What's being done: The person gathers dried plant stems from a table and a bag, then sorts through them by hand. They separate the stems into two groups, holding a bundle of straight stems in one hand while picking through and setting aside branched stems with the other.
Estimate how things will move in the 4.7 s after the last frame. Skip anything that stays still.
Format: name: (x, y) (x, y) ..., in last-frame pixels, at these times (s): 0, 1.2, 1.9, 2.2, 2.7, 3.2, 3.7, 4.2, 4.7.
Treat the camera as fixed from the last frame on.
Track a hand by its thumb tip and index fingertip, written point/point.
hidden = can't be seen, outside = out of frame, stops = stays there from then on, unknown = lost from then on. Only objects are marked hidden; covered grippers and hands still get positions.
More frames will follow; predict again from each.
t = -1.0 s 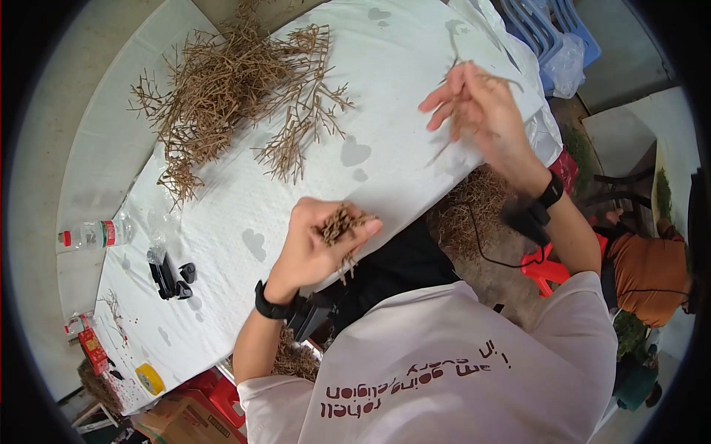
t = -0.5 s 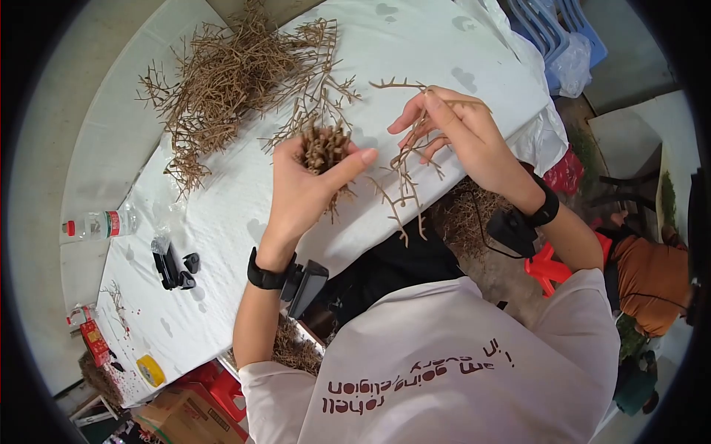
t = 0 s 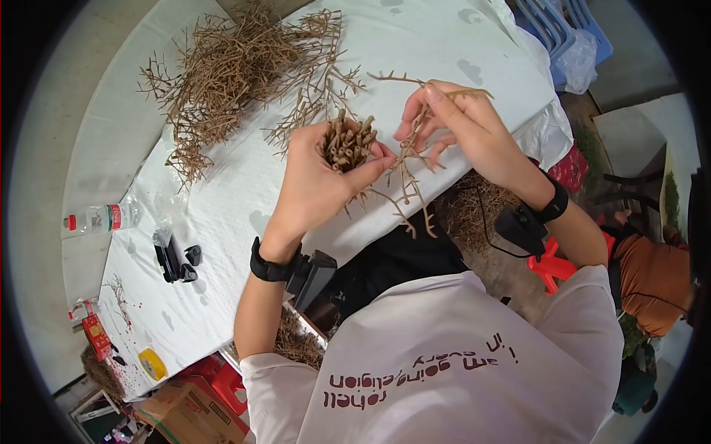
bundle of straight dried stems: (348, 144) (289, 169) (159, 215) (198, 204) (289, 183) (402, 191) (400, 192) (394, 197) (352, 224)
forked dried stem: (413, 142) (453, 92) (487, 102) (487, 100) (509, 131) (481, 150) (468, 136) (481, 143) hidden
left hand: (387, 159)/(372, 154) (309, 144)/(299, 150) (142, 182)/(140, 184) (203, 161)/(200, 176) (332, 162)/(315, 172) (438, 189)/(424, 190) (433, 179)/(420, 182) (431, 193)/(425, 185) (384, 216)/(384, 206)
right hand: (429, 88)/(410, 120) (486, 86)/(465, 106) (498, 76)/(487, 86) (514, 82)/(506, 99) (537, 108)/(523, 120) (513, 119)/(483, 127) (499, 111)/(473, 116) (498, 118)/(488, 120) (541, 197)/(540, 196)

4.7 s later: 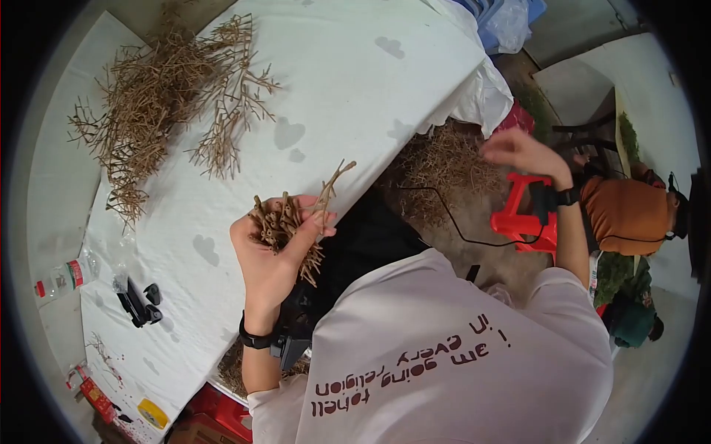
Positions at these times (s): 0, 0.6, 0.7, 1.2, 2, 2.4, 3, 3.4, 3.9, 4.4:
bundle of straight dried stems: (284, 229) (272, 361) (276, 370) hidden hidden hidden hidden hidden hidden hidden
small cluster of branched dried stems: (230, 115) (230, 115) (230, 115) (230, 115) (230, 115) (230, 115) (237, 67) (285, 125) (266, 176) (281, 170)
left hand: (315, 213)/(314, 202) (300, 356)/(286, 344) (300, 369)/(284, 357) (285, 431)/(287, 429) (277, 425)/(279, 409) outside unknown
right hand: (487, 158)/(487, 157) (434, 147)/(433, 159) (417, 158)/(415, 170) (342, 139)/(355, 151) (270, 127)/(286, 131) (212, 123)/(196, 111) (165, 74)/(164, 66) (204, 116)/(202, 100) (271, 178)/(247, 166) (260, 181)/(263, 174)

